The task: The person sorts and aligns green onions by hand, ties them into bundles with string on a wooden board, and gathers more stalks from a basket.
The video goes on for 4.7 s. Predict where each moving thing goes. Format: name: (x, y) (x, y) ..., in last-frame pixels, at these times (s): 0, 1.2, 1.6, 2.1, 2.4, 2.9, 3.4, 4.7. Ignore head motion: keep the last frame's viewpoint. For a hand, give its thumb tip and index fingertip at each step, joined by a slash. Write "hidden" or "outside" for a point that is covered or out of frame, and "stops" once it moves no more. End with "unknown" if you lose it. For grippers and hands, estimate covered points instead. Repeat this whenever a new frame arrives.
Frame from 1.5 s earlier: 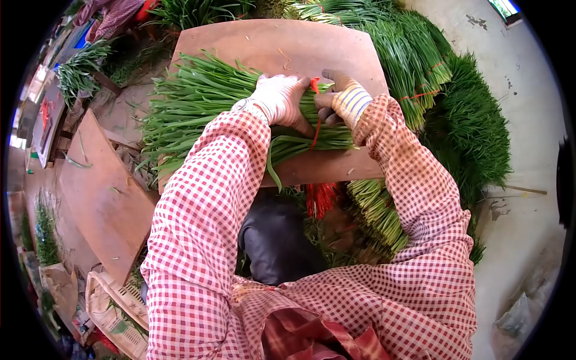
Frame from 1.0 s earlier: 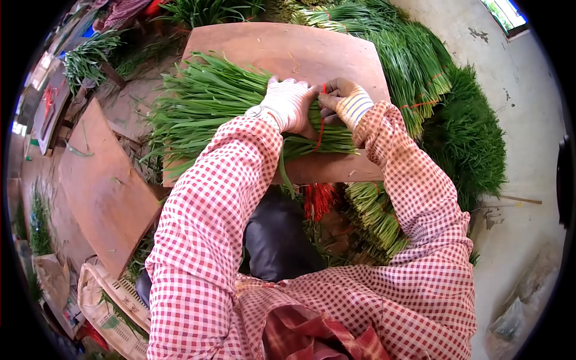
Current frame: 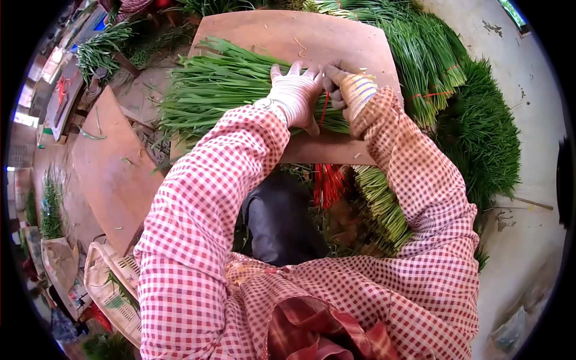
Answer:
tied bundle of green onions: (265, 97) (275, 95) (275, 89) (297, 129) (347, 87) (337, 36) (251, 108) (250, 108)
red plastic string: (325, 106) (332, 90) (328, 127) (321, 176) hidden hidden hidden (297, 96)
left hand: (314, 132)/(325, 74) (300, 117)/(316, 71) (302, 110)/(313, 69) (309, 164)/(324, 149) (345, 122)/(337, 67) (335, 90)/(316, 70) (288, 115)/(305, 120) (287, 131)/(281, 75)
right hand: (326, 65)/(327, 71) (319, 107)/(324, 61) (322, 120)/(320, 63) (327, 172)/(321, 128) (343, 148)/(361, 65) (321, 114)/(326, 68) (294, 115)/(284, 68) (335, 127)/(316, 71)

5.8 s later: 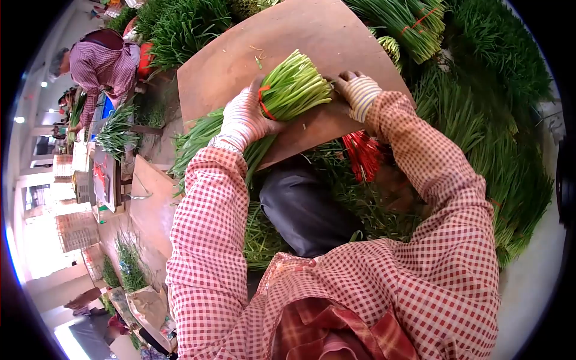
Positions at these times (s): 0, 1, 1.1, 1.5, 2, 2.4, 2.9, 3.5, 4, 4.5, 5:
tied bundle of green onions: (252, 110) (262, 119) (266, 116) (272, 112) (264, 110) (273, 108) (247, 89) (399, 142) (487, 105) stops
red plastic string: (264, 102) (308, 100) (314, 103) (318, 92) (308, 92) (314, 101) (295, 158) (436, 174) (516, 138) hidden hidden
left hand: (290, 104)/(278, 86) (281, 130)/(262, 93) (283, 130)/(262, 93) (285, 131)/(261, 92) (281, 125)/(266, 96) (277, 121)/(259, 95) (278, 124)/(257, 83) (459, 235)/(499, 191) (357, 159)/(366, 122) (349, 127)/(362, 93) (348, 126)/(360, 94)
right hand: (340, 103)/(331, 77) (285, 102)/(284, 111) (293, 119)/(297, 130) (277, 145)/(278, 142) (236, 102)/(244, 114) (274, 179)/(277, 176) (349, 197)/(345, 184) (444, 236)/(453, 183) (483, 164)/(484, 164) (381, 192)/(381, 189) (372, 177)/(378, 172)

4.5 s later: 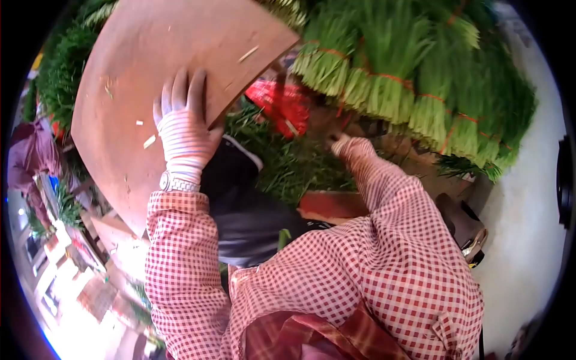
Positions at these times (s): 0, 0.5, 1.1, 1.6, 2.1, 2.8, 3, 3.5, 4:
red plastic string: hidden hidden (337, 174) (172, 101) (143, 85) (145, 70) stops
left hand: (216, 115)/(202, 68) (214, 115)/(204, 69) (215, 119)/(196, 83) (129, 206)/(117, 201) (181, 267)/(162, 265) (189, 264)/(176, 260) (187, 277)/(176, 274) (187, 265)/(176, 259) (194, 273)/(183, 268)
right hand: (324, 141)/(324, 137) (308, 128)/(314, 118) (357, 178)/(358, 169) (133, 83)/(127, 76) (157, 141)/(135, 100) (95, 162)/(98, 143) (93, 124)/(85, 101) (76, 204)/(74, 182) (132, 133)/(114, 102)

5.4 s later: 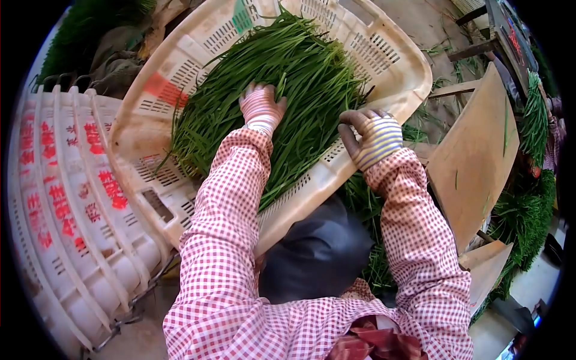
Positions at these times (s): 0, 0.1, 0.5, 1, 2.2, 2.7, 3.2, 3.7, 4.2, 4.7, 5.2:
loose bunch of green onions: hidden hidden hidden (330, 92) (318, 95) (303, 78) (309, 82) (297, 69) (314, 87) (308, 95) (314, 88)
left hand: (281, 99)/(272, 94) (279, 98)/(270, 92) (312, 83)/(309, 73) (317, 89)/(313, 48) (307, 82)/(295, 61) (290, 74)/(289, 66) (303, 107)/(281, 57) (287, 34)/(302, 29) (321, 53)/(319, 47) (287, 66)/(280, 58) (292, 51)/(292, 41)
right hand: (345, 130)/(346, 118) (346, 130)/(347, 117) (349, 129)/(350, 115) (350, 129)/(352, 113) (346, 114)/(352, 99) (344, 38)/(342, 41) (338, 14)/(325, 15) (323, 10)/(304, 16) (302, 42)/(313, 30) (307, 42)/(315, 29) (304, 34)/(313, 26)

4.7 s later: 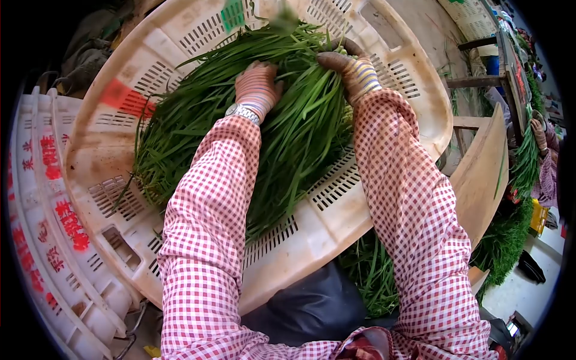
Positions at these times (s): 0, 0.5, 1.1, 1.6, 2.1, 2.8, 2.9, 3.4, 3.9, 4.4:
loose bunch of green onions: (306, 126) (316, 120) (295, 123) (470, 171) (534, 263) outside outside outside (528, 286) (529, 284)
left hand: (281, 81)/(274, 70) (296, 67)/(297, 53) (297, 72)/(299, 67) (262, 112)/(262, 100) (450, 258)/(460, 227) outside/(443, 333) outside/(437, 336) outside (500, 297)/(503, 279) (529, 268)/(527, 274)
right hand: (317, 59)/(326, 41) (317, 48)/(326, 38) (285, 75)/(292, 54) (536, 163)/(533, 144) unknown

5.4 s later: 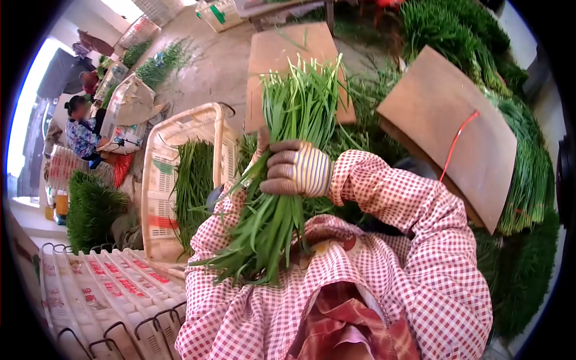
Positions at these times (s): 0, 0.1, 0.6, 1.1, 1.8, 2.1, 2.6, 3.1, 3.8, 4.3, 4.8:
loose bunch of green onions: (286, 162) (290, 171) (273, 166) (298, 201) (295, 200) (299, 200) (306, 199) (313, 198) (314, 198) (321, 198) (328, 202)
left hand: (277, 136)/(299, 141) (281, 147)/(301, 150) (279, 181)/(294, 172) (291, 243)/(291, 227) (299, 246)/(297, 233) unknown
right hand: (281, 183)/(262, 181) (287, 202)/(269, 202) (317, 214)/(312, 199) (352, 129)/(339, 137) (325, 181)/(325, 170) (333, 135)/(333, 125) (320, 176)/(321, 162) (333, 113)/(340, 115) (315, 115)/(309, 116) (326, 165)/(304, 160) (321, 140)/(319, 130)

